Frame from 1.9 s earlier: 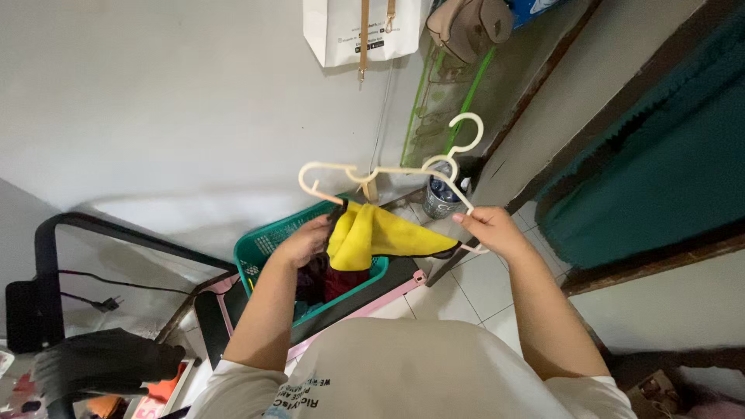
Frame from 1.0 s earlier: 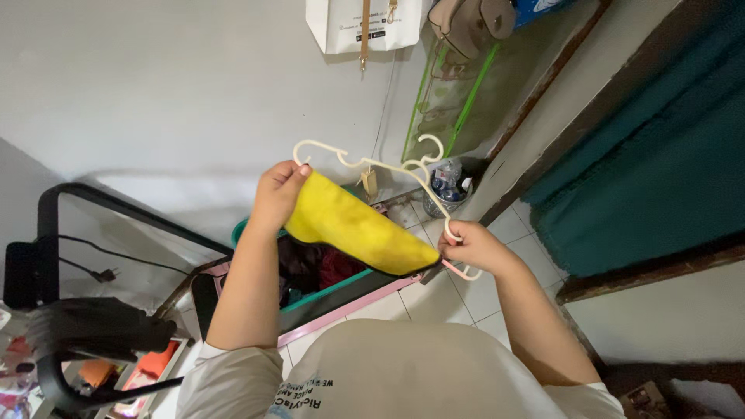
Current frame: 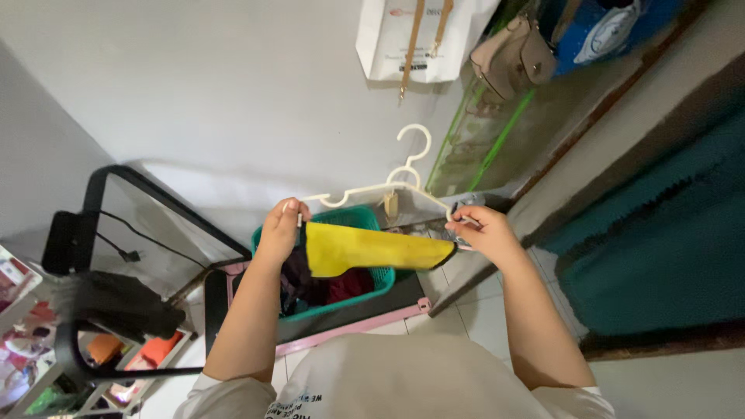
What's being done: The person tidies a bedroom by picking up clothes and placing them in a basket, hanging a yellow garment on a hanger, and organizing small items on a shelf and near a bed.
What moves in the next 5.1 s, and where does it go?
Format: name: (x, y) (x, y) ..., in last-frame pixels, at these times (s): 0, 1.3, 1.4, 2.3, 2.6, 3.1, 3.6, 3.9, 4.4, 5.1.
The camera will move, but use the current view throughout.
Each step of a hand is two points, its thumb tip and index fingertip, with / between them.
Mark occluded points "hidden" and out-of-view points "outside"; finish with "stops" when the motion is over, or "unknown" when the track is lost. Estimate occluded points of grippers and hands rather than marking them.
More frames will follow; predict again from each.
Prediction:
white plastic hanger: (382, 189) outside outside hidden hidden hidden hidden hidden hidden hidden
yellow cloth with black trim: (372, 248) outside outside outside hidden hidden hidden hidden hidden hidden
left hand: (296, 202)/(310, 216) (191, 135)/(218, 128) (194, 137)/(222, 132) (248, 186)/(261, 176) (235, 243)/(243, 227) outside outside outside outside outside
right hand: (453, 229)/(456, 223) outside outside outside (350, 125)/(341, 123) (241, 260)/(235, 266) outside outside outside outside

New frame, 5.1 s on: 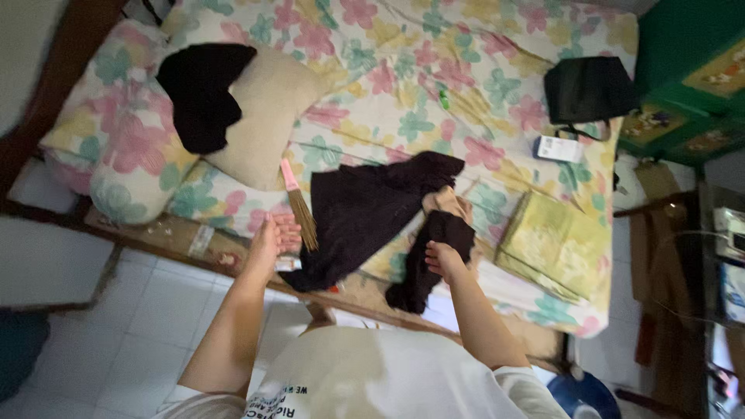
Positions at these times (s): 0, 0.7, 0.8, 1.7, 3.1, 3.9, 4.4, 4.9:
large dark purple scarf: (359, 213) (359, 213) (359, 198) (366, 201) (302, 184) (286, 165) (267, 152) (260, 204)
small dark headscarf: (200, 91) (200, 91) (200, 91) (200, 91) (200, 91) (199, 88) (217, 75) (279, 146)
left hand: (268, 215)/(292, 218) (207, 163)/(231, 170) (205, 171)/(228, 179) (210, 182)/(232, 189) (105, 124)/(138, 130) (183, 110)/(177, 125) (227, 92)/(232, 103) (263, 132)/(281, 136)
right hand: (430, 238)/(425, 242) (347, 202)/(357, 202) (340, 197)/(350, 195) (350, 215)/(365, 221) (343, 115)/(348, 116) (329, 144)/(322, 118) (288, 105)/(300, 113) (274, 160)/(284, 156)

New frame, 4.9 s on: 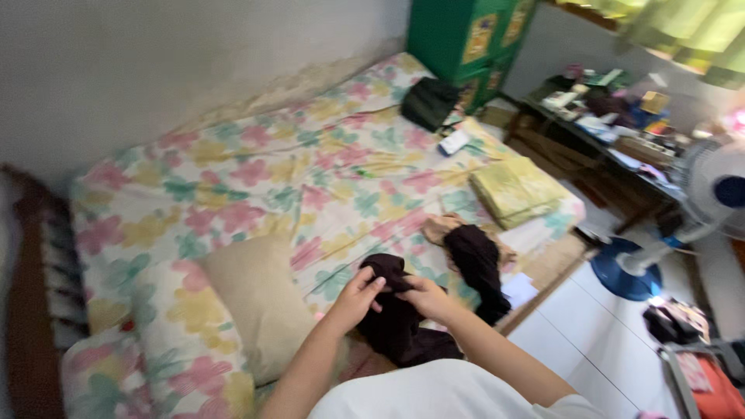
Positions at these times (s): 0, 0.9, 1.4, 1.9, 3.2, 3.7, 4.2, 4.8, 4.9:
large dark purple scarf: (413, 338) outside outside outside hidden hidden hidden hidden hidden
small dark headscarf: (382, 285) outside outside outside hidden hidden hidden hidden hidden
left hand: (381, 282)/(389, 274) outside/(717, 418) outside outside unknown
right hand: (399, 294)/(393, 288) outside outside outside unknown

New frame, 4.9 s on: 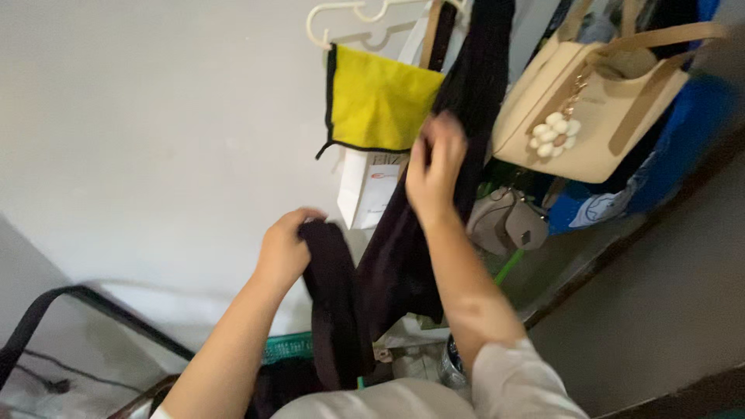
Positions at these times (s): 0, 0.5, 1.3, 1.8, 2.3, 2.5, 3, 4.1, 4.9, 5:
small dark headscarf: (333, 297) (342, 261) (424, 297) (460, 165) (541, 15) (544, 13) (488, 86) hidden hidden hidden
left hand: (310, 237)/(323, 216) (367, 231)/(377, 195) (304, 236)/(322, 209) (269, 240)/(285, 225) (242, 246)/(257, 234) (246, 251)/(261, 238) (274, 273)/(286, 261) outside unknown
right hand: (417, 143)/(428, 122) (365, 279)/(374, 243) (451, 186)/(435, 179) outside outside outside (430, 133)/(459, 108) outside outside outside

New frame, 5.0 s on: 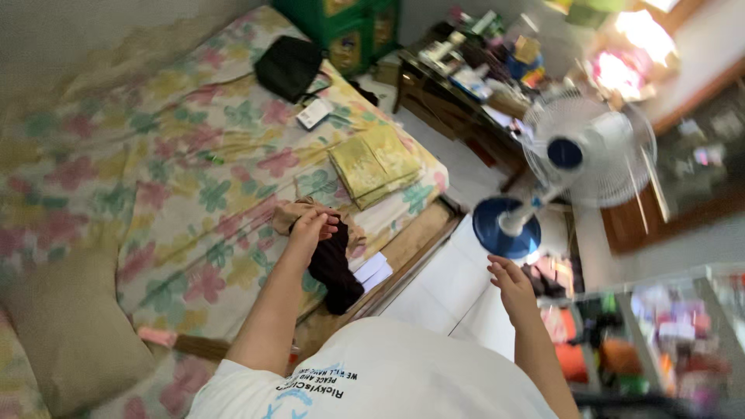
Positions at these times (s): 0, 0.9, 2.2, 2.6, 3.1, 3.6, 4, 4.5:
bundle of dark and beige clothes: (329, 256) (329, 256) (336, 221) (359, 168) (443, 176) (565, 285) outside outside
left hand: (323, 216)/(332, 215) (290, 251)/(294, 252) (324, 201)/(323, 214) (339, 144)/(351, 143) (378, 136)/(387, 133) (510, 163)/(520, 167) (658, 319)/(670, 332) (713, 405)/outside
right hand: (495, 266)/(489, 259) (403, 193)/(396, 195) (368, 172)/(365, 175) (362, 184)/(356, 175) (471, 163)/(464, 159) (604, 307)/(600, 287) outside outside

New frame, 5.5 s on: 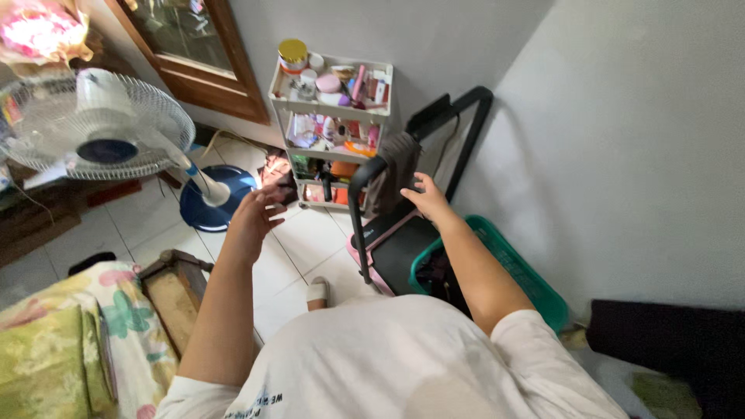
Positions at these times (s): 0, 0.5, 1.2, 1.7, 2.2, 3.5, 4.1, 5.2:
gray-brown garment: (396, 169) (398, 172) (485, 233) (499, 225) (489, 270) (507, 305) (507, 305) hidden
left hand: (262, 197)/(274, 189) (297, 145)/(307, 142) (405, 168)/(415, 167) (449, 130)/(464, 129) (544, 249)/(557, 252) (447, 220)/(454, 221) (202, 186)/(209, 179) outside
right hand: (405, 193)/(413, 178) (415, 174)/(415, 180) (581, 217)/(571, 211) (578, 256)/(583, 269) (507, 255)/(520, 243) (571, 306)/(566, 294) (443, 206)/(432, 200) (141, 129)/(132, 132)

